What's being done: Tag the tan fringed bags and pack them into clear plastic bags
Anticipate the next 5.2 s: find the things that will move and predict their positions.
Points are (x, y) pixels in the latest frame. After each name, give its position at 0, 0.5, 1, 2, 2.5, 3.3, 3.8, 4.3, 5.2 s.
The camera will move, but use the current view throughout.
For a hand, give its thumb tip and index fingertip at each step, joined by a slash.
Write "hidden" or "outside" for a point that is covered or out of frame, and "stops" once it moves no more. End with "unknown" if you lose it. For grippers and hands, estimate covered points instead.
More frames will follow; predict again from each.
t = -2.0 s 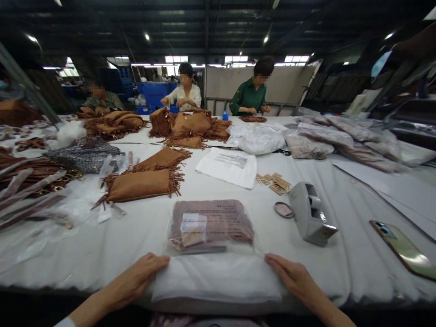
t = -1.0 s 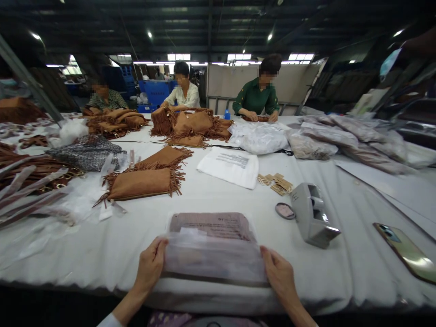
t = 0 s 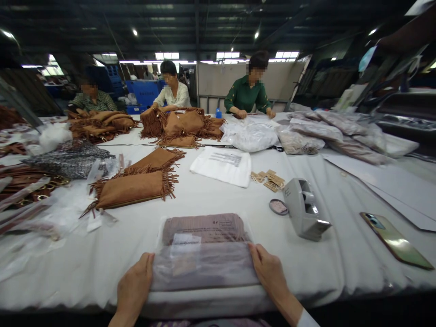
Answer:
right hand: (250, 246)/(253, 255) (253, 247)/(251, 250) (343, 225)/(336, 226) (326, 246)/(325, 256) (258, 267)/(257, 273) (226, 235)/(231, 244) (223, 246)/(228, 252) (223, 247)/(228, 253) (326, 213)/(323, 225)

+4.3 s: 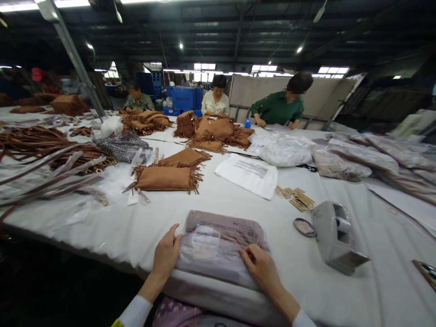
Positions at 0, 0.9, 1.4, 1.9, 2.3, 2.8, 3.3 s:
fringed bag in clear plastic bag: (220, 247) (222, 253) (223, 253) (232, 252) (224, 254) (217, 255) (217, 249)
left hand: (177, 235)/(178, 224) (202, 268)/(207, 250) (202, 269)/(206, 250) (206, 267)/(207, 245) (198, 268)/(198, 245) (196, 269)/(192, 246) (195, 268)/(193, 247)
right hand: (242, 250)/(246, 258) (367, 248)/(361, 260) (371, 273)/(365, 278) (345, 270)/(341, 279) (222, 236)/(223, 243) (192, 237)/(193, 242) (193, 239)/(189, 229)

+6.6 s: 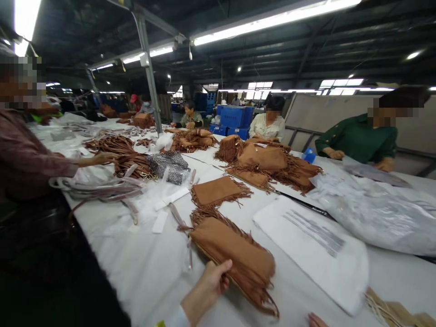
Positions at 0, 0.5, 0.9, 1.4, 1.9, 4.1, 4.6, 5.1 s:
tan fringed bag with strap: (233, 253) (244, 293) outside outside outside hidden hidden outside

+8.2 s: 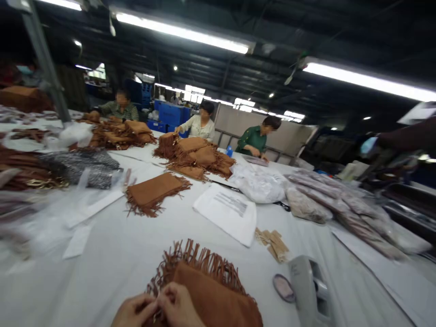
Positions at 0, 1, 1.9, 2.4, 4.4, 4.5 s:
tan fringed bag with strap: (211, 298) (209, 296) (209, 314) (208, 325) hidden hidden
brown paper hang tag: hidden (152, 283) (108, 304) (121, 317) (121, 317) hidden
right hand: (157, 294)/(160, 299) (159, 285)/(157, 278) (250, 315)/(258, 307) unknown

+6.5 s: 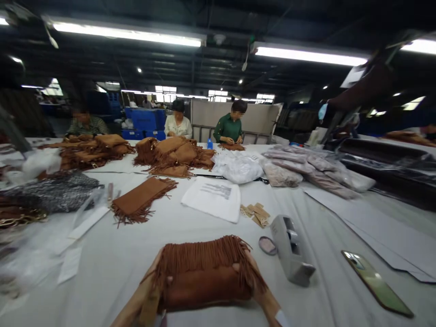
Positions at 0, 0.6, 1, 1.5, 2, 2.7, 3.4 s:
tan fringed bag with strap: (203, 277) (202, 270) (205, 271) (209, 273) (208, 273) (200, 266) (201, 267)
brown paper hang tag: (150, 307) (167, 293) (176, 286) (186, 278) stops
left hand: (170, 275)/(169, 252) (195, 279)/(195, 260) (195, 283)/(195, 266) (226, 231)/(226, 224) (235, 250)/(236, 253) (231, 257)/(242, 254) outside/(161, 300)
right hand: (237, 264)/(235, 246) (212, 271)/(207, 255) (235, 222)/(232, 217) (233, 247)/(230, 246) (246, 260)/(244, 247) (239, 260)/(234, 253) (207, 285)/(208, 265)

